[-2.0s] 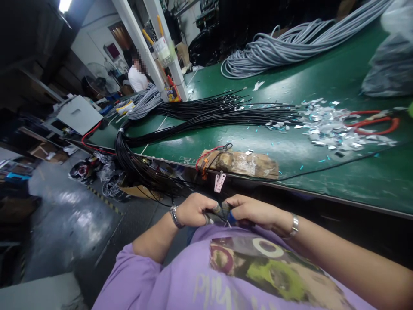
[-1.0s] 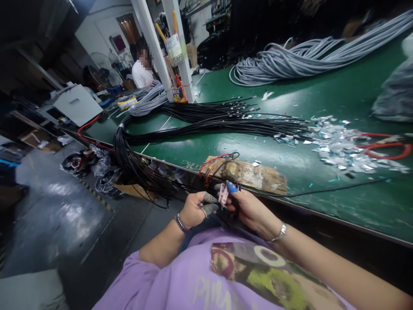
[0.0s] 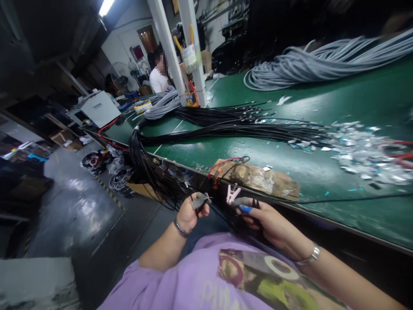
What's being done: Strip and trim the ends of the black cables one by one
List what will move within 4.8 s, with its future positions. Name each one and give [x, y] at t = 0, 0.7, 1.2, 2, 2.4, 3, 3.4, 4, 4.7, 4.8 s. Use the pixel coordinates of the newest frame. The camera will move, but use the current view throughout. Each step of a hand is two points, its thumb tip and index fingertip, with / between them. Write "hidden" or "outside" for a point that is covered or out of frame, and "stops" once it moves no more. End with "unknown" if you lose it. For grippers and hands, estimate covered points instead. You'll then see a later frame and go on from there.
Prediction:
black snips with long reddish-brown handle: [256, 215] [295, 183] [293, 180] [296, 174] [301, 170] [300, 171] [298, 170] [291, 173] [295, 172] [295, 173]
thin black cable: [209, 205] [185, 193] hidden hidden hidden hidden hidden hidden hidden hidden
thin black cable: hidden [276, 137] [259, 141] [270, 143] [273, 142] [275, 142] [273, 142] [266, 143] [268, 139] [268, 139]
left hand: [206, 198]/[205, 203] [174, 174]/[176, 172] [256, 144]/[251, 148] [275, 146]/[261, 151] [279, 137]/[264, 151] [279, 139]/[264, 151] [281, 138]/[265, 150] [257, 149]/[257, 151] [276, 139]/[262, 145] [274, 139]/[262, 145]
right hand: [236, 209]/[238, 212] [277, 146]/[273, 142] [269, 145]/[268, 141] [272, 142]/[270, 146] [287, 139]/[288, 127] [285, 137]/[287, 130] [281, 139]/[283, 133] [276, 145]/[278, 137] [279, 136]/[277, 139] [276, 139]/[274, 137]

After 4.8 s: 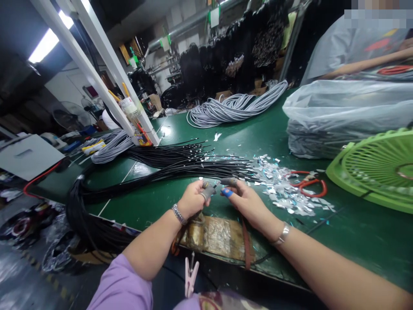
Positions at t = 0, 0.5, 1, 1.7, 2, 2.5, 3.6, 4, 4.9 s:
black snips with long reddish-brown handle: [245, 225] [246, 236] [243, 232] [241, 224] [241, 225] [241, 224] [242, 226] [241, 224] [251, 231]
thin black cable: [214, 187] [208, 185] [211, 186] [215, 192] [215, 193] [214, 192] [216, 195] [216, 194] [218, 210]
left hand: [218, 188]/[211, 193] [211, 186]/[206, 190] [213, 189]/[208, 193] [221, 189]/[214, 195] [223, 195]/[215, 199] [223, 192]/[214, 197] [220, 198]/[211, 203] [222, 191]/[214, 199] [226, 221]/[216, 218]
right hand: [220, 188]/[219, 183] [223, 194]/[216, 184] [231, 193]/[219, 187] [217, 188]/[218, 191] [218, 186]/[223, 194] [217, 188]/[220, 193] [216, 187]/[224, 195] [217, 195]/[213, 186] [228, 217]/[228, 212]

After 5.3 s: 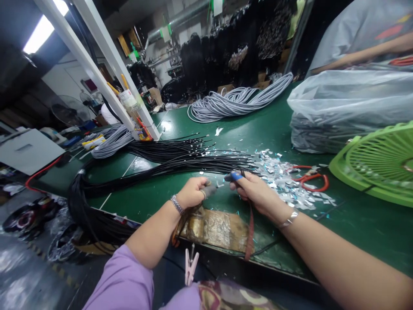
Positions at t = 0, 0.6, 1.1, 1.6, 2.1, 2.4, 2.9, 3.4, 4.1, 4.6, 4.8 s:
black snips with long reddish-brown handle: [251, 220] [249, 229] [249, 228] [247, 224] [244, 225] [246, 226] [244, 219] [244, 218] [246, 222] [243, 217] [243, 216]
left hand: [222, 192]/[211, 194] [221, 188]/[209, 193] [223, 189]/[210, 193] [217, 185]/[209, 187] [214, 190]/[211, 193] [222, 185]/[212, 189] [219, 184]/[211, 185] [221, 192]/[213, 194] [218, 189]/[211, 191] [217, 187]/[214, 188] [215, 187]/[214, 187]
right hand: [228, 173]/[229, 181] [227, 189]/[228, 188] [225, 191]/[230, 194] [222, 187]/[228, 191] [217, 190]/[217, 191] [225, 192]/[227, 197] [221, 184]/[224, 185] [219, 188]/[224, 184] [227, 186]/[226, 182] [219, 191]/[224, 180] [219, 191]/[225, 182]

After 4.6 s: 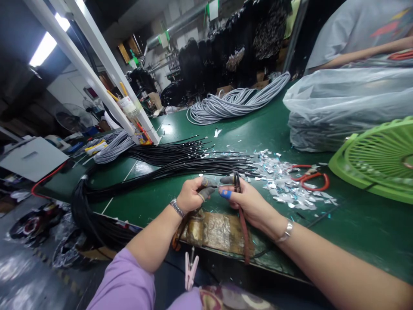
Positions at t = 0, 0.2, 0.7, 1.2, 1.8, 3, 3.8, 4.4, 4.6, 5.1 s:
black snips with long reddish-brown handle: [242, 219] [242, 218] [243, 219] [247, 227] [246, 242] [249, 225] [248, 223] [252, 233] [244, 257] outside
thin black cable: [212, 185] [211, 186] [213, 188] [209, 186] [208, 197] [212, 188] [209, 189] [142, 290] outside outside
left hand: [216, 189]/[213, 190] [214, 189]/[213, 189] [211, 192]/[212, 191] [211, 183]/[207, 190] [214, 200]/[210, 204] [218, 189]/[210, 193] [211, 187]/[210, 195] [144, 274]/[148, 269] [162, 307]/[162, 301] outside
right hand: [217, 193]/[223, 181] [217, 193]/[224, 184] [217, 196]/[225, 190] [224, 191]/[225, 172] [225, 210]/[203, 194] [229, 186]/[222, 184] [227, 184]/[223, 183] [226, 199]/[219, 195] [223, 226]/[213, 221] outside/[190, 292]

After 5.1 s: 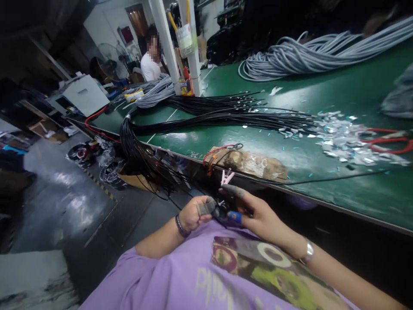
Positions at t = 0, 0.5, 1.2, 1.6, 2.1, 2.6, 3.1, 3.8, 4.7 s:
black snips with long reddish-brown handle: [242, 209] hidden hidden hidden hidden hidden [241, 191] [236, 189] hidden
thin black cable: [215, 210] [213, 214] [217, 212] [216, 199] [208, 202] [213, 213] [215, 196] [219, 188] [217, 207]
left hand: [217, 205]/[211, 208] [216, 216]/[213, 217] [223, 222]/[214, 219] [213, 204]/[209, 207] [210, 194]/[205, 201] [215, 222]/[212, 222] [216, 196]/[213, 197] [222, 189]/[215, 192] [222, 212]/[214, 207]
right hand: [228, 211]/[220, 191] [217, 217]/[212, 212] [221, 209]/[227, 211] [223, 194]/[228, 211] [221, 204]/[224, 208] [223, 222]/[225, 227] [234, 174]/[230, 193] [227, 170]/[230, 184] [217, 203]/[224, 206]

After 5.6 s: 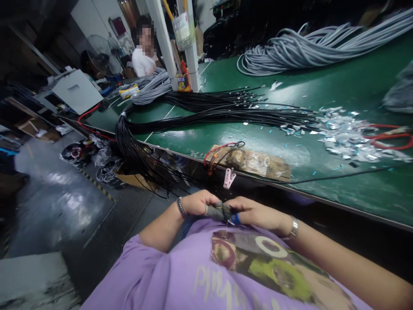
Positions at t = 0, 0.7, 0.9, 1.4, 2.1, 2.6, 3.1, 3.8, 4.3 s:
black snips with long reddish-brown handle: hidden hidden [239, 194] [226, 200] [226, 201] [225, 202] [231, 199] [242, 192] [245, 198]
thin black cable: [221, 214] [219, 191] [217, 190] [214, 197] [216, 200] [216, 201] [216, 191] [220, 190] [218, 200]
left hand: [224, 219]/[220, 217] [221, 190]/[215, 192] [219, 187]/[213, 191] [209, 198]/[208, 202] [212, 200]/[210, 205] [213, 202]/[208, 207] [219, 193]/[215, 196] [223, 190]/[216, 194] [223, 199]/[215, 203]
right hand: [229, 221]/[233, 224] [233, 173]/[229, 188] [235, 172]/[225, 192] [238, 203]/[233, 204] [235, 205]/[230, 205] [235, 205]/[234, 210] [229, 175]/[229, 193] [230, 172]/[232, 183] [234, 184]/[232, 199]

